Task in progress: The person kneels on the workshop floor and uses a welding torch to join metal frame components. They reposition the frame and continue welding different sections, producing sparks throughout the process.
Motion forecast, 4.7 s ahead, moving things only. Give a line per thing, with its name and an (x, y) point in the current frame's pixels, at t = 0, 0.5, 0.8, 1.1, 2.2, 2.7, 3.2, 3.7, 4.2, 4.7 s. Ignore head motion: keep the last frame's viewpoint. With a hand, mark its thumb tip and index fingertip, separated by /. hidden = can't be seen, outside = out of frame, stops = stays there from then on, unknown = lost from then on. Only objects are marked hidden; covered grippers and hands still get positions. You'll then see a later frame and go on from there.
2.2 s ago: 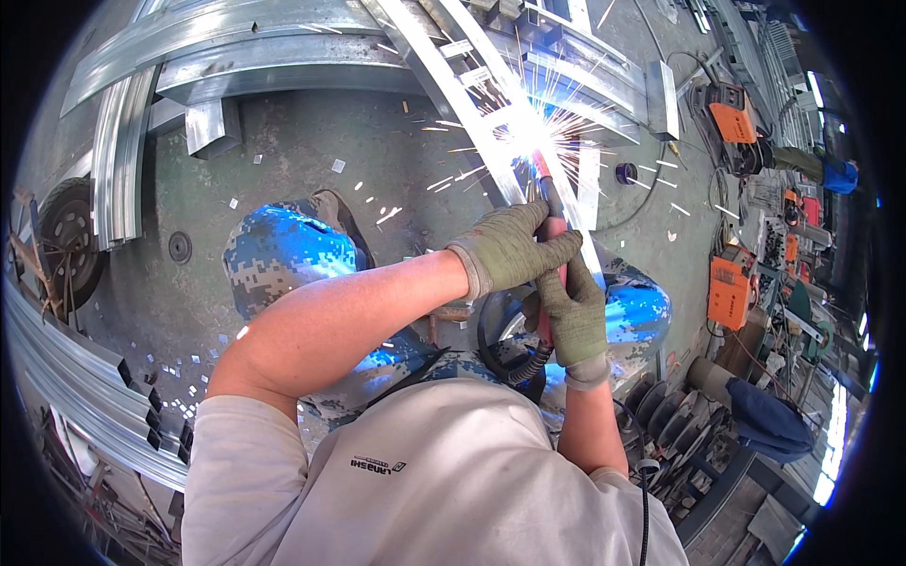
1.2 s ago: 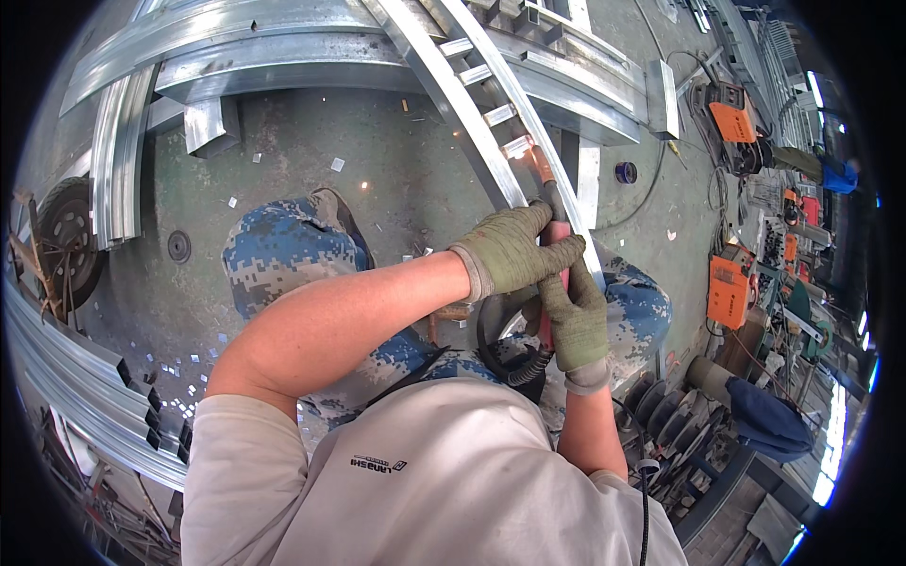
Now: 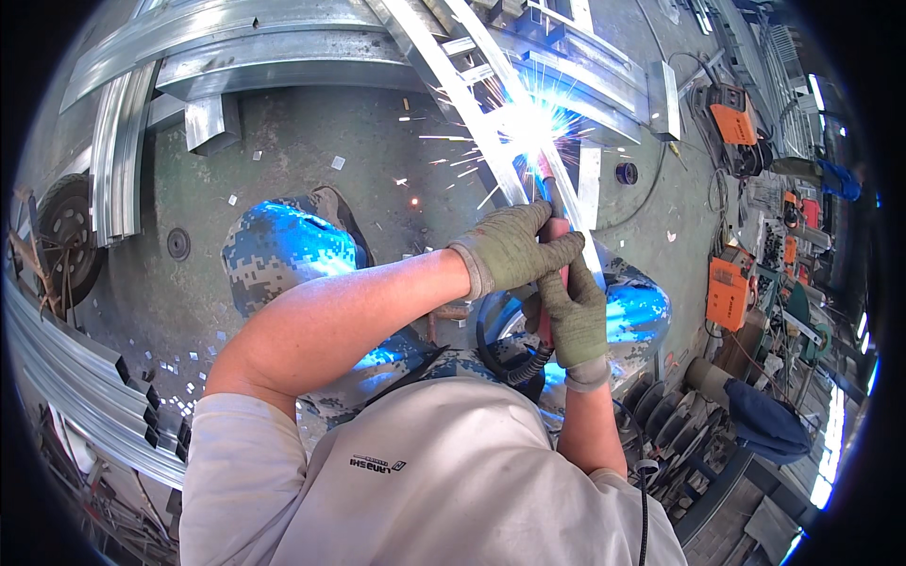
red-handled welding torch: (558, 228) (558, 228) (560, 230) (560, 231) (561, 230) (567, 232) (570, 204) (530, 161) (526, 154) (528, 149)
left hand: (577, 248)/(545, 236) (574, 245)/(545, 234) (572, 248)/(545, 235) (574, 249)/(548, 237) (576, 250)/(550, 235) (580, 251)/(557, 236) (590, 209)/(570, 199) (543, 148)/(535, 161) (535, 153)/(528, 157) (534, 147)/(523, 151)
right hand: (540, 268)/(542, 247) (542, 265)/(543, 244) (542, 267)/(544, 246) (543, 269)/(544, 249) (542, 270)/(544, 247) (549, 270)/(550, 247) (564, 245)/(564, 212) (529, 191)/(535, 162) (524, 187)/(535, 158) (524, 184)/(533, 158)

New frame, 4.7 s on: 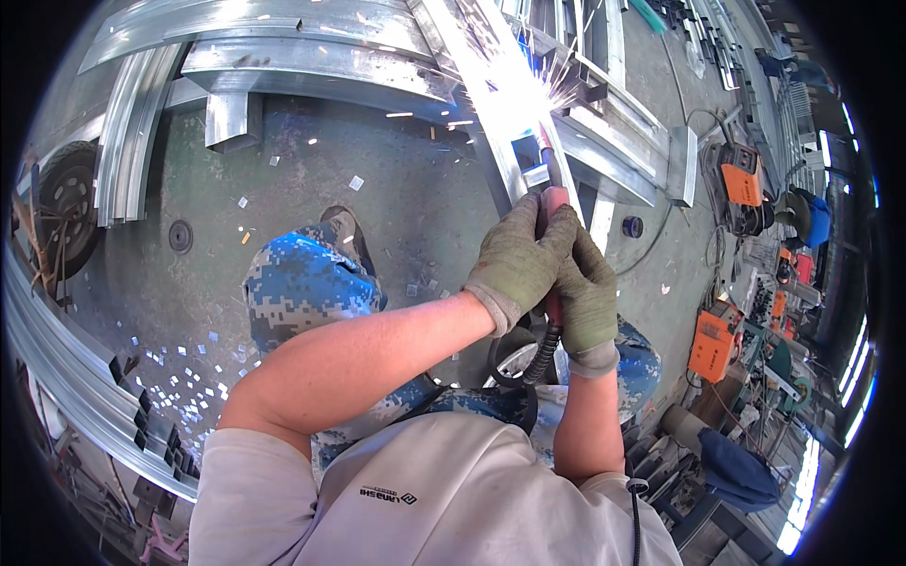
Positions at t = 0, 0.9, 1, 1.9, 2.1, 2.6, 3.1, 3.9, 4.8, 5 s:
red-handled welding torch: (556, 212) (558, 216) (558, 216) (558, 215) (559, 218) (559, 215) (560, 218) (563, 219) (564, 184) (554, 182)
left hand: (565, 213)/(550, 211) (569, 220)/(561, 221) (569, 222)/(561, 224) (568, 219)/(558, 217) (572, 224)/(564, 223) (568, 219)/(560, 219) (575, 223)/(565, 224) (578, 225)/(567, 226) (576, 193)/(566, 188) (572, 190)/(552, 188)
right hand: (549, 249)/(558, 219) (553, 254)/(560, 224) (553, 255)/(561, 224) (552, 255)/(564, 221) (555, 258)/(565, 226) (553, 255)/(564, 224) (555, 259)/(566, 226) (558, 259)/(568, 228) (562, 222)/(567, 192) (553, 215)/(558, 186)

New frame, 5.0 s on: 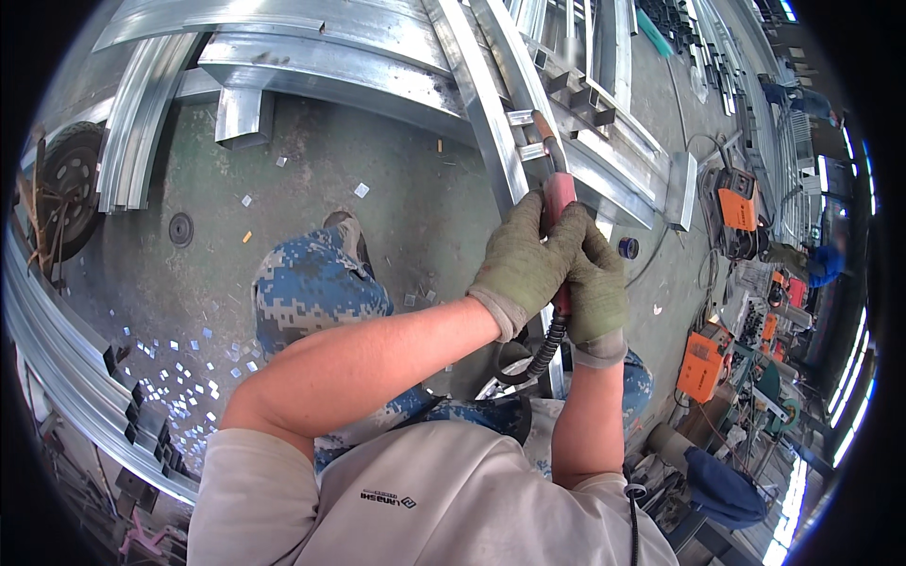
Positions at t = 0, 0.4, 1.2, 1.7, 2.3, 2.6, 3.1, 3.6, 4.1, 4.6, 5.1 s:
left hand: (577, 211)/(558, 208) (580, 210)/(557, 207) (586, 216)/(560, 213) (585, 218)/(560, 212) (584, 217)/(560, 213) (585, 215)/(560, 211) (584, 218)/(558, 216) (587, 220)/(562, 217) (585, 220)/(562, 217) (577, 220)/(555, 213) (591, 225)/(565, 222)
right hand: (558, 234)/(563, 206) (554, 229)/(560, 203) (556, 236)/(562, 208) (555, 237)/(558, 213) (556, 235)/(560, 212) (553, 235)/(560, 208) (553, 241)/(564, 207) (555, 239)/(564, 210) (552, 235)/(556, 211) (539, 233)/(553, 203) (553, 237)/(561, 208)

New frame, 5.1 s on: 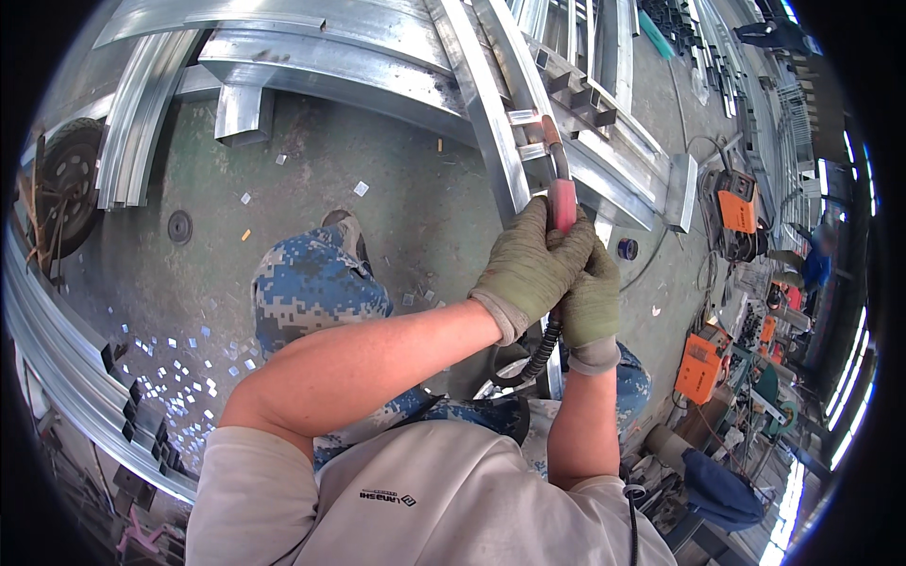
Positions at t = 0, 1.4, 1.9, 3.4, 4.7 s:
red-handled welding torch: (563, 209) (562, 204) (549, 213) (382, 226) (393, 181)
ladder-like metal frame with four short rungs: (539, 174) (539, 174) (539, 174) (522, 149) (511, 143)
left hand: (591, 226)/(564, 223) (589, 222)/(566, 214) (568, 216)/(549, 223) (411, 232)/(406, 247) (468, 216)/(467, 221)
right hand: (553, 237)/(561, 209) (554, 236)/(555, 217) (522, 246)/(539, 211) (560, 307)/(580, 285) (538, 308)/(545, 290)

